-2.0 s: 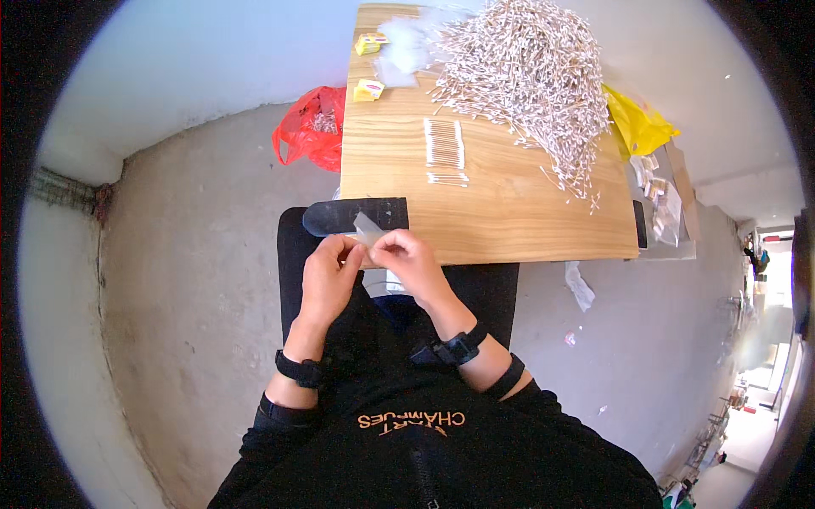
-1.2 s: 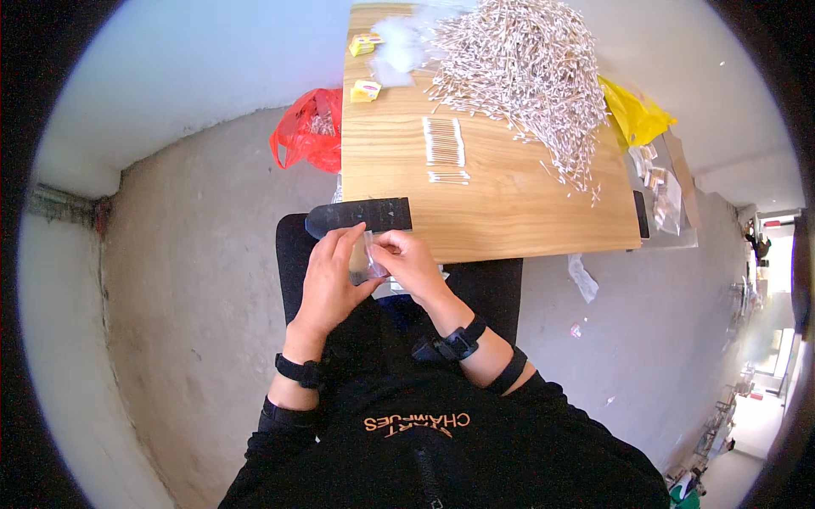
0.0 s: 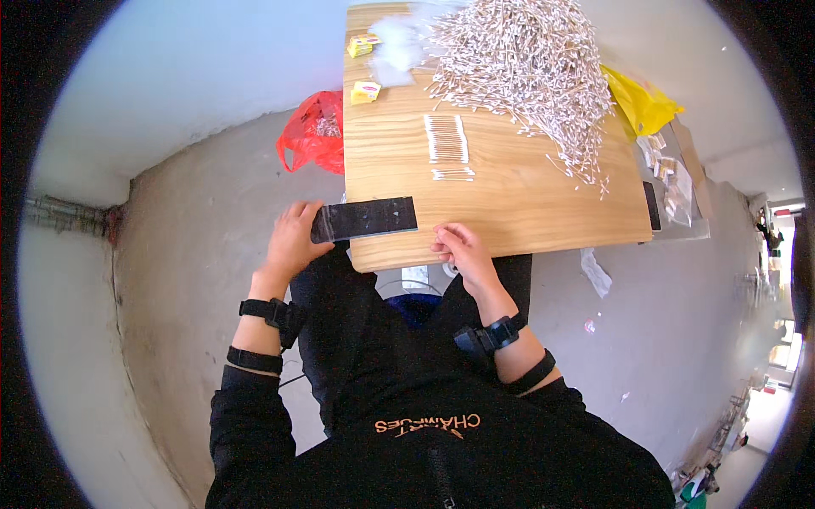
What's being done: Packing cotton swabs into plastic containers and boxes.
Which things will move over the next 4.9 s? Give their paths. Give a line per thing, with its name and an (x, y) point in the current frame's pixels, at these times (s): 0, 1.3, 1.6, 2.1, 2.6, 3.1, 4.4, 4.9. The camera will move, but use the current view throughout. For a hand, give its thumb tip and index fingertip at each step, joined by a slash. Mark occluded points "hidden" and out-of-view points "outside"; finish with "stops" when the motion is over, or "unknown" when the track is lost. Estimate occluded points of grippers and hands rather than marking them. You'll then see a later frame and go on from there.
small clear plastic bag: (323, 224) (344, 220) (344, 220) (344, 220) (344, 220) (344, 220) (323, 217) (316, 222)
row of cotton swabs: (450, 162) (452, 159) (452, 169) (450, 194) (442, 199) (449, 199) (377, 218) (372, 217)
left hand: (327, 244)/(319, 202) (462, 192)/(442, 146) (459, 199)/(435, 159) (460, 236)/(431, 181) (460, 242)/(431, 186) (465, 242)/(432, 187) (362, 230)/(354, 224) (362, 222)/(356, 219)
right hand: (439, 229)/(434, 230) (488, 184)/(491, 172) (486, 184)/(491, 173) (494, 184)/(489, 174) (462, 177)/(460, 167) (476, 165)/(474, 160) (401, 190)/(396, 170) (399, 191)/(395, 171)

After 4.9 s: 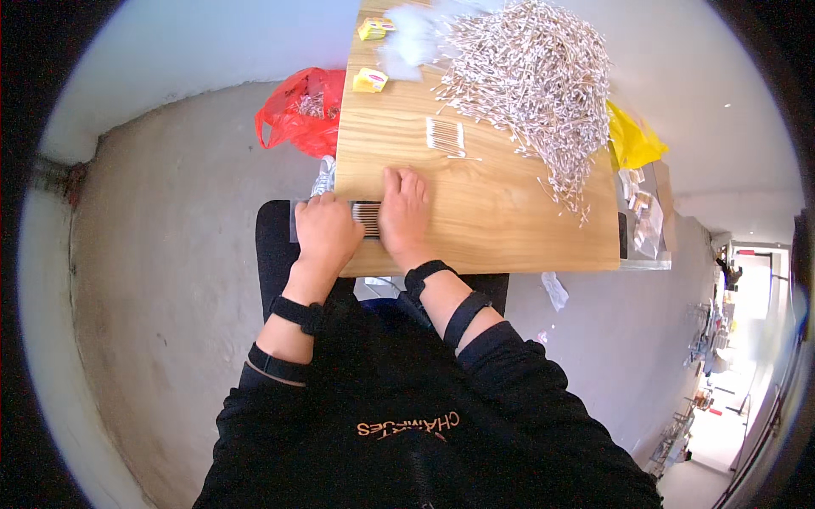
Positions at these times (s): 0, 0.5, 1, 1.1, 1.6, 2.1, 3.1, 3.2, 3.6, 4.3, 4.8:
small clear plastic bag: (303, 216) (317, 221) (320, 218) (319, 219) (321, 221) stops
row of cotton swabs: (364, 219) (340, 219) (346, 220) (339, 219) (340, 226) (342, 227) (338, 226) stops
yellow label card: (371, 80) (371, 80) (371, 80) (371, 80) (371, 80) (373, 83) (408, 178) (408, 179) (392, 198) (375, 221) (360, 217)
left hand: (347, 220)/(341, 215) (307, 200)/(300, 205) (315, 201)/(323, 209) (317, 201)/(324, 209) (293, 208)/(312, 214) (300, 209)/(315, 214) (297, 208)/(309, 214) (300, 207)/(310, 213) (309, 202)/(314, 208) (315, 203)/(320, 208) (316, 204)/(321, 209)
right hand: (390, 191)/(389, 170) (365, 188)/(363, 167) (382, 190)/(382, 177) (373, 190)/(373, 177) (378, 106)/(390, 79) (375, 95)/(382, 81) (408, 185)/(423, 157) (405, 186)/(416, 163) (398, 192)/(403, 182) (384, 218)/(386, 213) (369, 213)/(373, 208)

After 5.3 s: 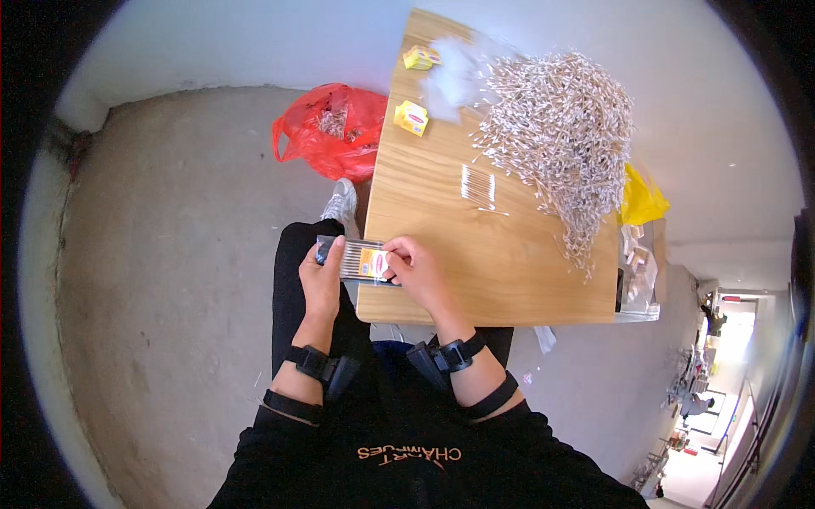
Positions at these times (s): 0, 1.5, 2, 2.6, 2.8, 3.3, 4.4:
row of cotton swabs: (478, 186) (478, 186) (473, 189) (466, 229) (462, 225) (466, 226) (455, 241)
left hand: (339, 238)/(343, 246) (372, 248)/(349, 213) (465, 233)/(470, 185) (471, 258)/(467, 208) (473, 253)/(469, 193) (463, 273)/(470, 206) (461, 289)/(451, 228)
right hand: (386, 256)/(385, 250) (505, 226)/(516, 216) (487, 214)/(487, 212) (521, 227)/(512, 219) (522, 227)/(512, 218) (529, 228)/(512, 215) (466, 255)/(470, 247)

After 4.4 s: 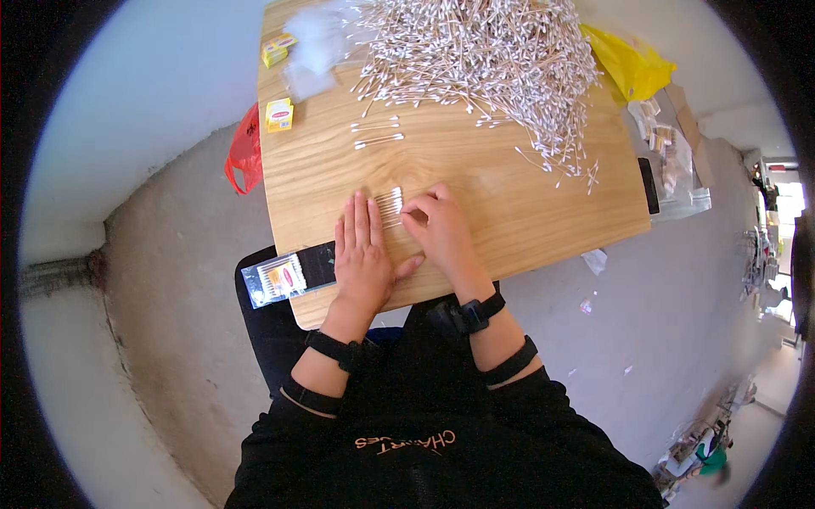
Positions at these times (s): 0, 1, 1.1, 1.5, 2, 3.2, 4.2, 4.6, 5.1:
row of cotton swabs: (386, 209) (395, 224) (394, 225) (398, 224) (395, 224) (367, 251) (359, 249) (351, 250) (346, 251)
left hand: (418, 257)/(370, 198) (420, 275)/(377, 210) (420, 274)/(376, 212) (425, 274)/(376, 211) (425, 268)/(375, 211) (394, 285)/(348, 236) (383, 293)/(327, 239) (378, 298)/(327, 244) (266, 251)/(279, 253)
right hand: (406, 218)/(408, 207) (427, 192)/(411, 174) (409, 189)/(406, 171) (404, 152)/(406, 141) (401, 191)/(400, 182) (371, 219)/(363, 201) (362, 214)/(357, 199) (345, 221)/(340, 195) (354, 221)/(340, 195)

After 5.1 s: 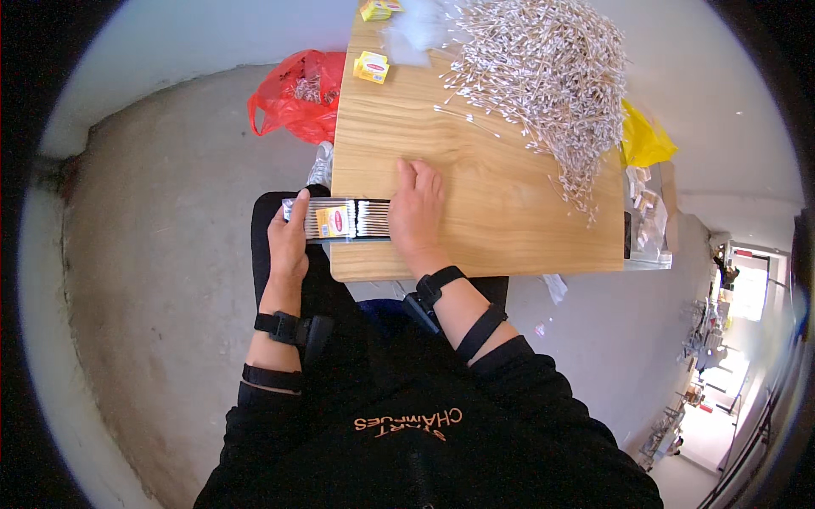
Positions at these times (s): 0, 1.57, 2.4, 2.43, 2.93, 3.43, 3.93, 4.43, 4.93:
small clear plastic bag: (320, 219) (323, 219) (290, 227) stops
yellow label card: (332, 220) (334, 220) (314, 223) stops
row of cotton swabs: (373, 218) (345, 217) hidden hidden hidden hidden hidden hidden hidden
loose bunch of cotton swabs: (453, 113) (453, 113) (444, 119) (440, 122) (452, 189) (466, 209) (472, 211) (470, 206) (473, 203)
left hand: (302, 192)/(310, 199) (297, 194)/(310, 207) (373, 203)/(363, 155) (390, 205)/(384, 154) (446, 214)/(440, 168) (462, 235)/(463, 183) (469, 234)/(468, 183) (470, 233)/(466, 179) (470, 230)/(463, 179)
right hand: (405, 190)/(402, 162) (364, 192)/(360, 175) (453, 125)/(458, 115) (450, 132)/(454, 123) (487, 177)/(500, 164) (470, 181)/(475, 167) (526, 153)/(530, 148) (494, 194)/(505, 175) (496, 196)/(500, 187)

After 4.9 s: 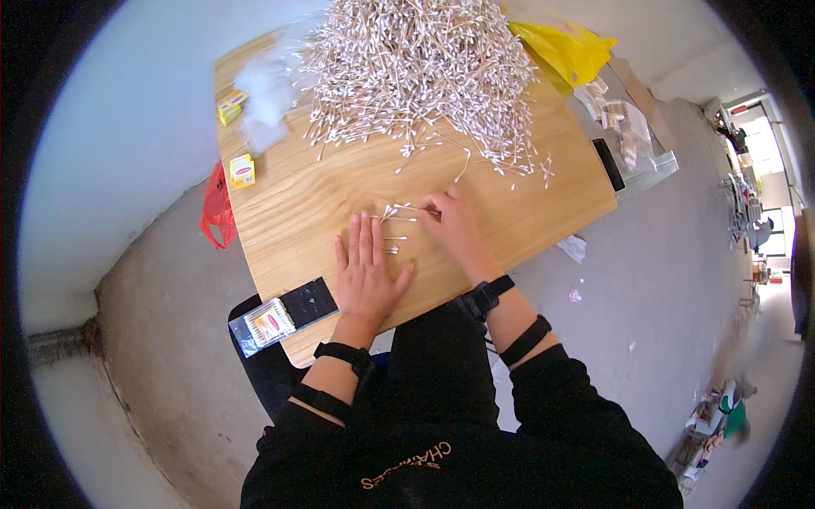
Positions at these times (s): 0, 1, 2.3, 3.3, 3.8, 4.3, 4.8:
loose bunch of cotton swabs: (391, 239) (402, 237) (398, 239) (402, 246) (409, 248) (402, 250) (395, 256)
right hand: (424, 212)/(424, 202) (431, 231)/(431, 223) (403, 203)/(397, 194) (379, 187)/(380, 174) (410, 171)/(414, 162) (441, 176)/(446, 170) (449, 175)/(452, 174)

